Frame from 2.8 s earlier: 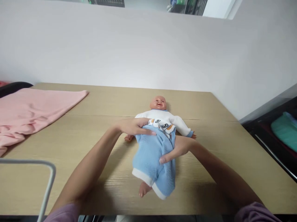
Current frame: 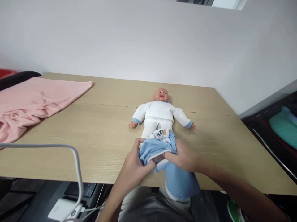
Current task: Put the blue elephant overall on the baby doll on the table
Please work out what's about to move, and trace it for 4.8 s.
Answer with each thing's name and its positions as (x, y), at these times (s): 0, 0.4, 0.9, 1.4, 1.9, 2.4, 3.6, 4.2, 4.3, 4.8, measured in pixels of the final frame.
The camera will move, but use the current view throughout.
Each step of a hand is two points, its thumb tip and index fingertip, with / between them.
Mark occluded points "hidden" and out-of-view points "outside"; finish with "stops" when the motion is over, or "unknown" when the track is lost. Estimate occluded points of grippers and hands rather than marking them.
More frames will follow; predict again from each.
blue elephant overall: (163, 155) (153, 176) (155, 164) (157, 166) (159, 163) (159, 163) (164, 153) (165, 153) stops
left hand: (151, 159)/(149, 144) (144, 169)/(146, 157) (146, 163)/(144, 157) (151, 167)/(148, 156) (148, 166)/(144, 149) (146, 161)/(145, 148) (151, 141)/(150, 125) (165, 149)/(163, 141) (166, 148)/(164, 141) (158, 156)/(165, 149)
right hand: (163, 155)/(165, 158) (153, 167)/(148, 162) (153, 160)/(151, 156) (160, 165)/(159, 156) (161, 164)/(158, 151) (158, 163)/(155, 151) (170, 141)/(169, 141) (172, 156)/(163, 144) (172, 156)/(165, 146) (174, 148)/(168, 143)

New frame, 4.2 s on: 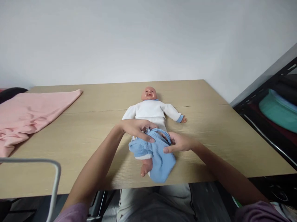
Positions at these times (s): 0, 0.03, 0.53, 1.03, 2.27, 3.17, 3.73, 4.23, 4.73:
blue elephant overall: (155, 152) (155, 151) (156, 150) (156, 151) (156, 152) (154, 146) (154, 145) (154, 143) (154, 140)
left hand: (153, 148)/(152, 140) (153, 147)/(153, 140) (147, 156)/(155, 148) (148, 158)/(157, 147) (136, 158)/(147, 151) (137, 152)/(147, 147) (144, 155)/(148, 149) (141, 157)/(151, 149) (142, 149)/(161, 138)
right hand: (162, 154)/(155, 143) (163, 154)/(156, 144) (163, 146)/(158, 141) unknown

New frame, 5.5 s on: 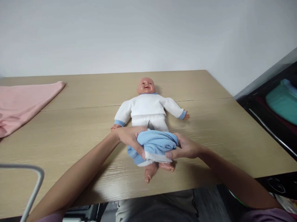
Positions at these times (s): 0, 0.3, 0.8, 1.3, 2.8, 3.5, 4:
blue elephant overall: (155, 145) (156, 145) (168, 145) (173, 167) (170, 153) (168, 152) (166, 154)
left hand: (142, 165)/(147, 155) (139, 168)/(140, 153) (164, 150)/(160, 144) (163, 162)/(165, 149) (166, 160)/(169, 141) (161, 158)/(165, 148) (161, 163)/(166, 145)
right hand: (167, 158)/(162, 156) (168, 163)/(163, 162) (175, 147)/(174, 142) (170, 175)/(175, 175) (176, 160)/(177, 151) (175, 155)/(176, 149) (183, 159)/(182, 148)

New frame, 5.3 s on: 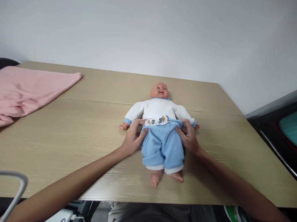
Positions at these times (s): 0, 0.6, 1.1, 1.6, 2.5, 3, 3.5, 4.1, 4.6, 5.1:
blue elephant overall: (162, 141) (161, 137) (157, 135) (160, 141) (160, 143) (160, 143) (160, 141) stops
left hand: (147, 127)/(146, 126) (147, 122)/(144, 124) (144, 116)/(140, 118) (150, 124)/(148, 121) (145, 126)/(143, 128) (144, 132)/(145, 129) (143, 127)/(142, 126) (148, 119)/(144, 118) (150, 122)/(146, 121) (146, 118)/(144, 123)
right hand: (174, 127)/(176, 124) (174, 122)/(175, 124) (175, 122)/(175, 125) (168, 127)/(171, 124) (176, 128)/(176, 131) (177, 127)/(179, 130) (177, 127)/(177, 127) (165, 124)/(167, 123) (174, 119)/(170, 116) (177, 123)/(174, 122)

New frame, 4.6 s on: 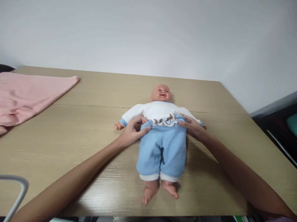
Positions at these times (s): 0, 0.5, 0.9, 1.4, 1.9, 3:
left hand: (151, 126)/(147, 125) (146, 123)/(145, 127) (145, 122)/(143, 127) (143, 118)/(143, 120) (148, 119)/(145, 122) (143, 121)/(146, 119)
right hand: (176, 122)/(172, 118) (180, 125)/(176, 124) (179, 125)/(175, 126) (179, 122)/(177, 124) (176, 122)/(177, 124) (182, 123)/(173, 122)

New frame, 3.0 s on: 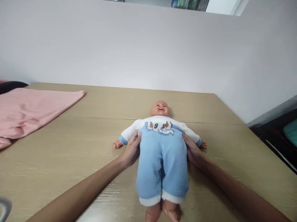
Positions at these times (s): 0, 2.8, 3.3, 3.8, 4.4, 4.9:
left hand: (144, 132)/(146, 130) (148, 138)/(146, 135) (141, 131)/(140, 135) (147, 135)/(144, 132) (142, 127)/(140, 129) (139, 131)/(137, 130)

